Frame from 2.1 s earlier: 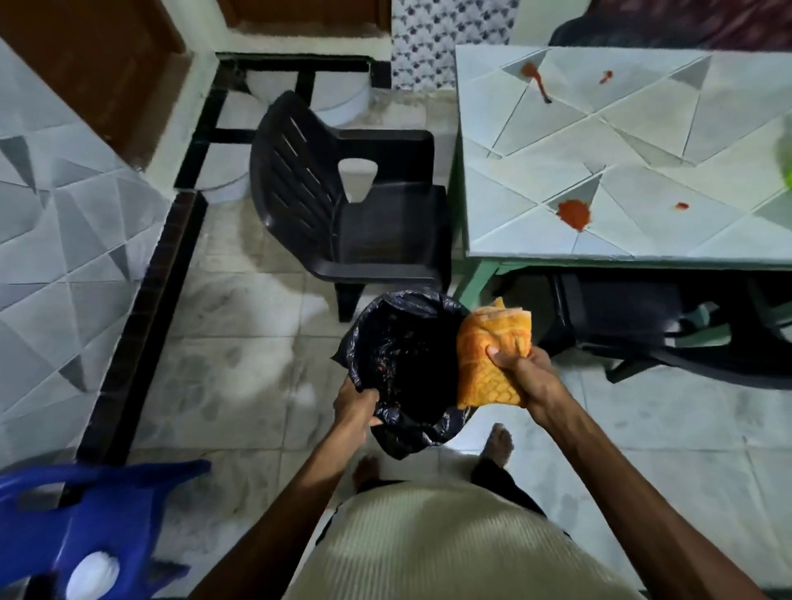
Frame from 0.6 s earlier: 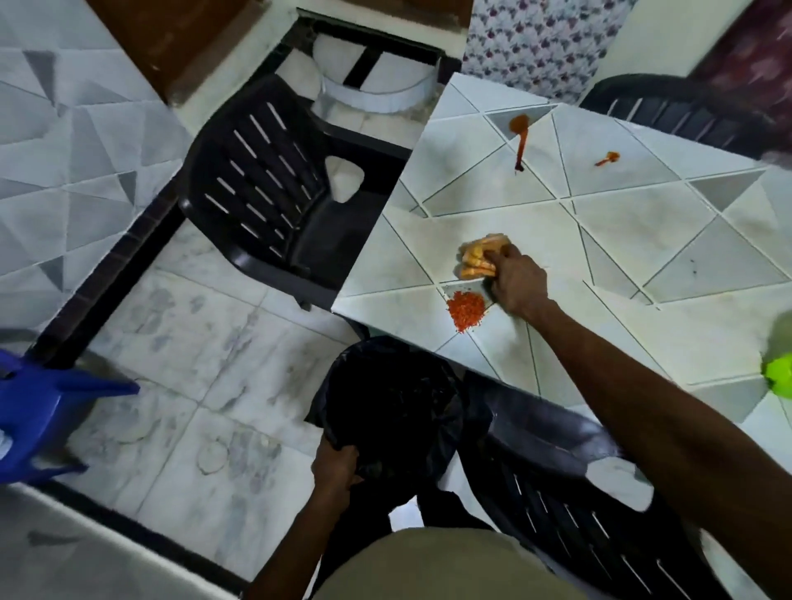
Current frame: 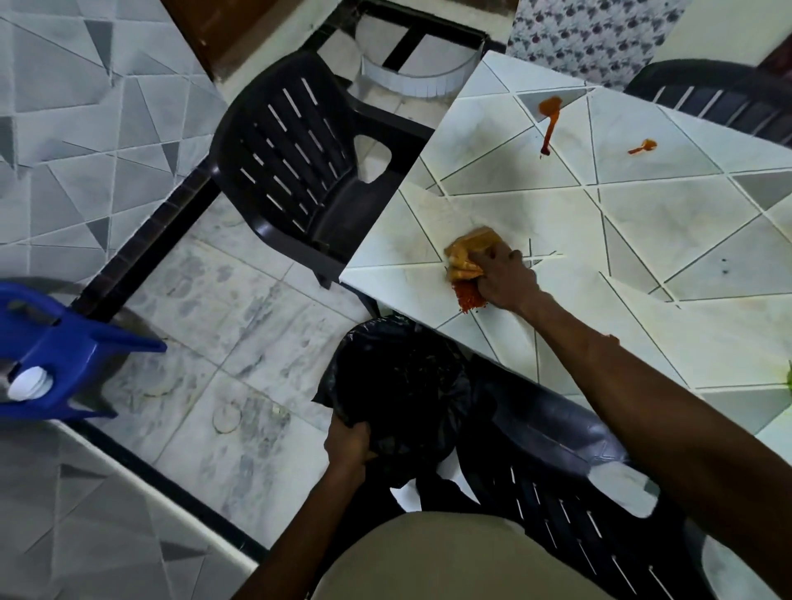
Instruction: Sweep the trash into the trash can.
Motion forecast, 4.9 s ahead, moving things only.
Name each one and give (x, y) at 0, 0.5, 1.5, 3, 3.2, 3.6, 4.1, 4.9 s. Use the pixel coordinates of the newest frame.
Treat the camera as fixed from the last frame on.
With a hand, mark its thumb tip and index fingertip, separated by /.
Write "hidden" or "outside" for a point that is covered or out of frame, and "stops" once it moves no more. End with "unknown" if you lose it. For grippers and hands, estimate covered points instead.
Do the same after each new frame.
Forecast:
trash can with black liner: (396, 393) (385, 393) (386, 392) (153, 347) (114, 317) (52, 259) (100, 264) (131, 278)
orange rag: (471, 252) (408, 362) (426, 335) (180, 313) (147, 278) (65, 214) (97, 232) (133, 259)
left hand: (370, 412)/(350, 401) (360, 409)/(345, 397) (355, 428)/(343, 402) (120, 376)/(114, 370) (87, 344)/(79, 344) (36, 285)/(28, 289) (92, 285)/(87, 291) (123, 296)/(119, 304)
right hand: (473, 274)/(471, 257) (433, 364)/(407, 340) (447, 347)/(433, 320) (161, 303)/(184, 302) (129, 271)/(152, 270) (49, 207)/(71, 213) (86, 227)/(105, 232) (127, 257)/(137, 258)

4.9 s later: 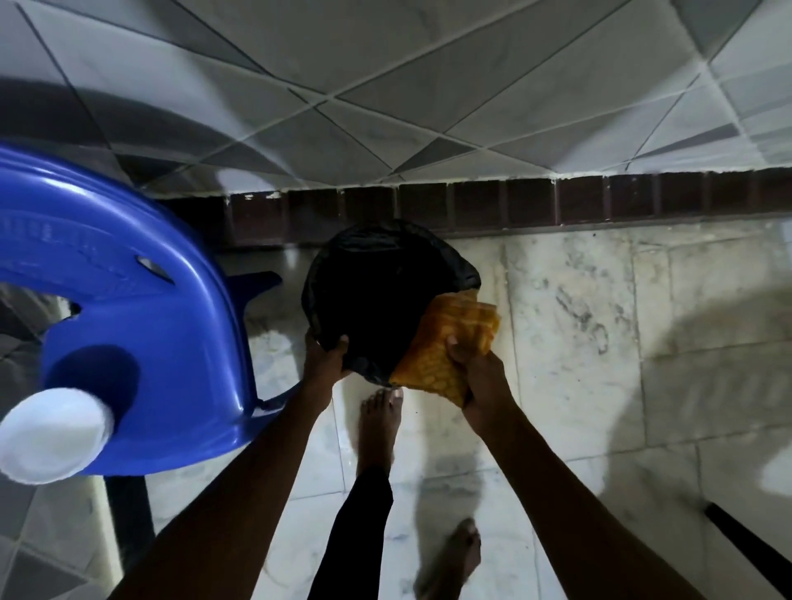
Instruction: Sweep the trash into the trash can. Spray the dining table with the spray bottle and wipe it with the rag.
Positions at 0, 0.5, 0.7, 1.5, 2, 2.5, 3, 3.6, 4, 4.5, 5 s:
orange rag: (445, 346) (587, 512) outside hidden hidden hidden hidden hidden hidden hidden outside
left hand: (349, 342)/(326, 324) (392, 439)/(404, 436) unknown
right hand: (445, 345)/(448, 335) (687, 598)/(602, 491) unknown

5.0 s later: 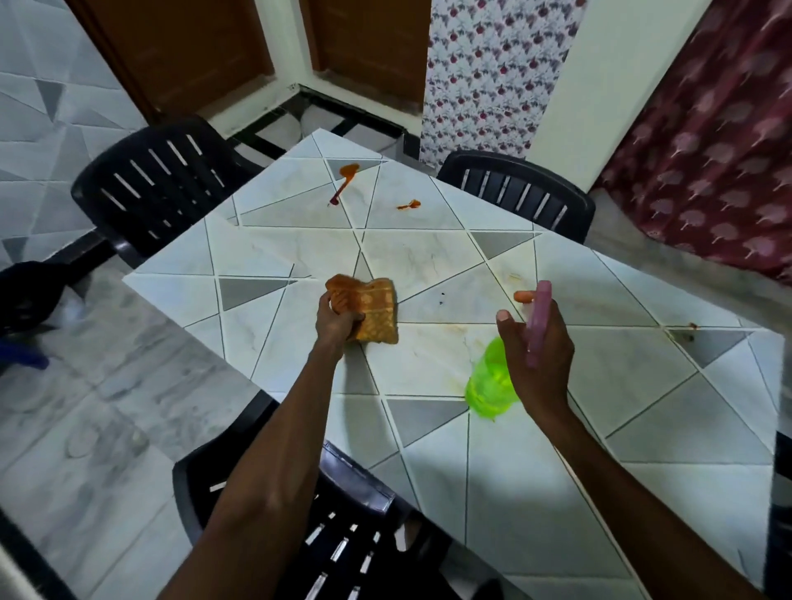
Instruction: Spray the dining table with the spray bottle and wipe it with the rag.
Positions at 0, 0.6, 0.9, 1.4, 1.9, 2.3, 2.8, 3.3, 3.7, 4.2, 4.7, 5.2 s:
green spray bottle with pink nozzle: (500, 369) (502, 372) (509, 375) (644, 482) (692, 485) (635, 445) (530, 415) (556, 488) (665, 562) outside outside outside
left hand: (362, 318)/(340, 294) (374, 306)/(360, 287) (374, 313)/(354, 293) (582, 412)/(574, 354) (585, 427)/(599, 358) (562, 397)/(584, 355) (470, 353)/(474, 319) (481, 374)/(469, 340) (584, 436)/(575, 392) (619, 517)/(614, 460) (512, 491)/(490, 439) (448, 472)/(406, 422)
right hand: (506, 313)/(521, 298) (512, 315)/(522, 303) (529, 321)/(535, 304) (711, 400)/(725, 376) outside/(788, 391) (703, 347)/(687, 342) (557, 321)/(548, 301) (568, 377)/(554, 364) (727, 464)/(726, 428) outside (645, 503)/(622, 463) (508, 481)/(485, 449)

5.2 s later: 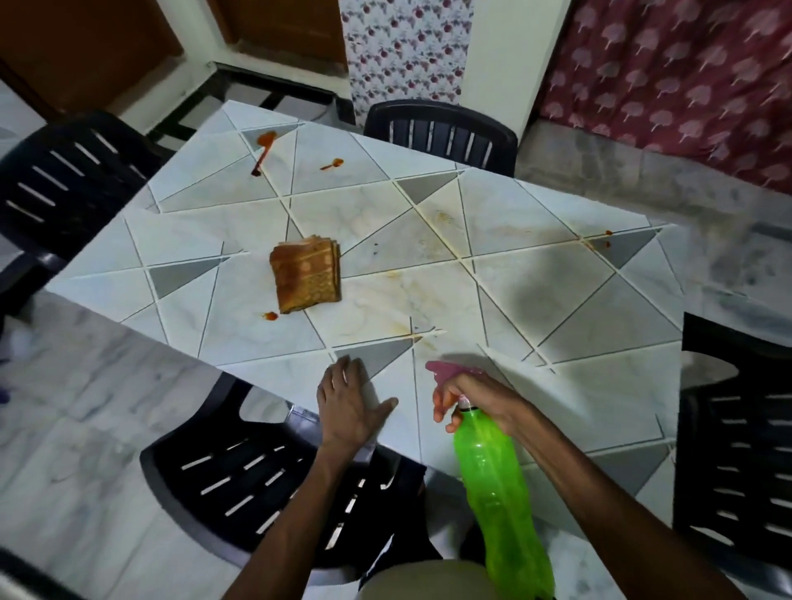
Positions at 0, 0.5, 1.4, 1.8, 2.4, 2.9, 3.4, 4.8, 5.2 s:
green spray bottle with pink nozzle: (497, 492) (491, 503) (609, 581) outside outside outside (716, 571) (290, 153) (294, 156)
left hand: (397, 401)/(355, 365) (386, 425)/(328, 387) (479, 488)/(429, 419) (528, 509)/(495, 426) (600, 556)/(573, 459) (618, 562)/(578, 467) (553, 449)/(524, 397) (313, 263)/(298, 252) (304, 263)/(276, 258)
right hand: (443, 392)/(422, 371) (450, 418)/(433, 383) (599, 487)/(578, 435) (640, 574)/(597, 522) outside/(724, 534) outside/(748, 569) (691, 471)/(662, 412) (231, 88)/(256, 84) (282, 152)/(305, 107)

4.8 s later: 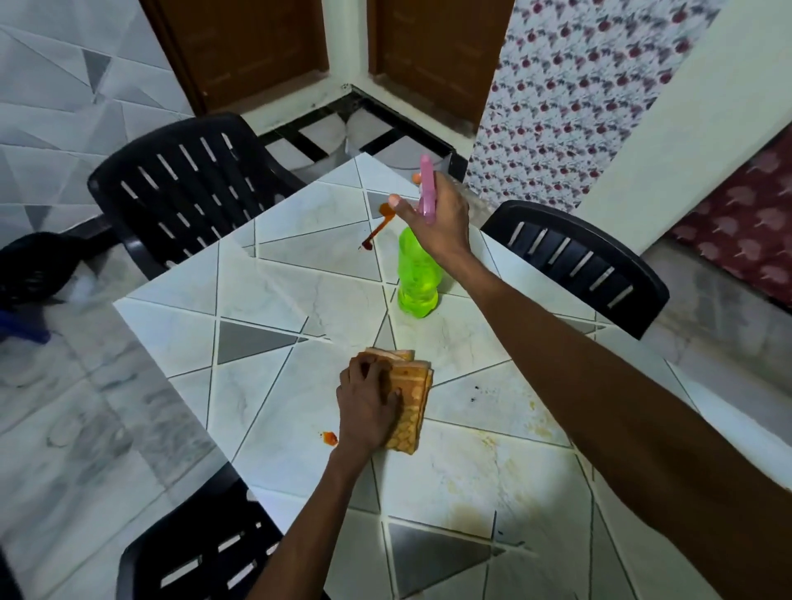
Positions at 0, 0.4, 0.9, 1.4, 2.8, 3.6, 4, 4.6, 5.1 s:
orange rag: (401, 398) (396, 400) (513, 455) outside outside outside outside outside outside
left hand: (398, 395)/(384, 371) (387, 389)/(357, 369) (504, 428)/(501, 410) outside/(780, 587) outside outside outside outside outside
right hand: (392, 193)/(417, 187) (417, 274)/(460, 225) (561, 465)/(540, 452) outside outside outside outside outside outside

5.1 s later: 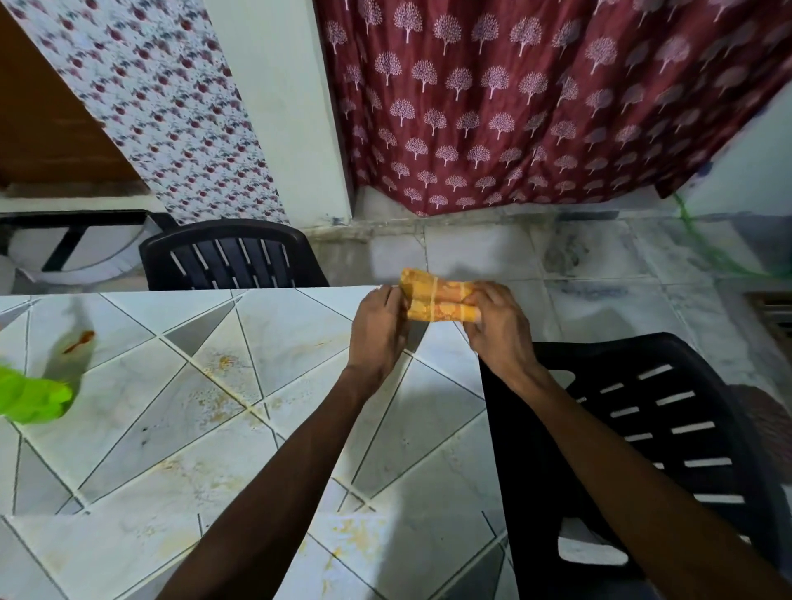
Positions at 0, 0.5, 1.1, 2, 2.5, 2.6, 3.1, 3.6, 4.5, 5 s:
orange rag: (439, 298) (421, 363) (438, 287) (428, 348) (415, 319) (415, 356) (392, 311) (394, 294) (335, 359) (298, 325)
left hand: (396, 329)/(401, 311) (384, 360)/(373, 336) (375, 376)/(356, 338) (376, 377)/(357, 339) (374, 376)/(355, 336) (375, 381)/(356, 337) (350, 362)/(344, 334) (325, 362)/(312, 323) (270, 357)/(259, 335) (257, 360)/(252, 336)
right hand: (471, 326)/(469, 304) (414, 372)/(420, 339) (421, 294)/(443, 276) (410, 367)/(418, 332) (396, 336)/(406, 307) (395, 373)/(402, 339) (369, 328)/(383, 302) (369, 305)/(388, 284) (316, 381)/(324, 342) (274, 342)/(289, 311)

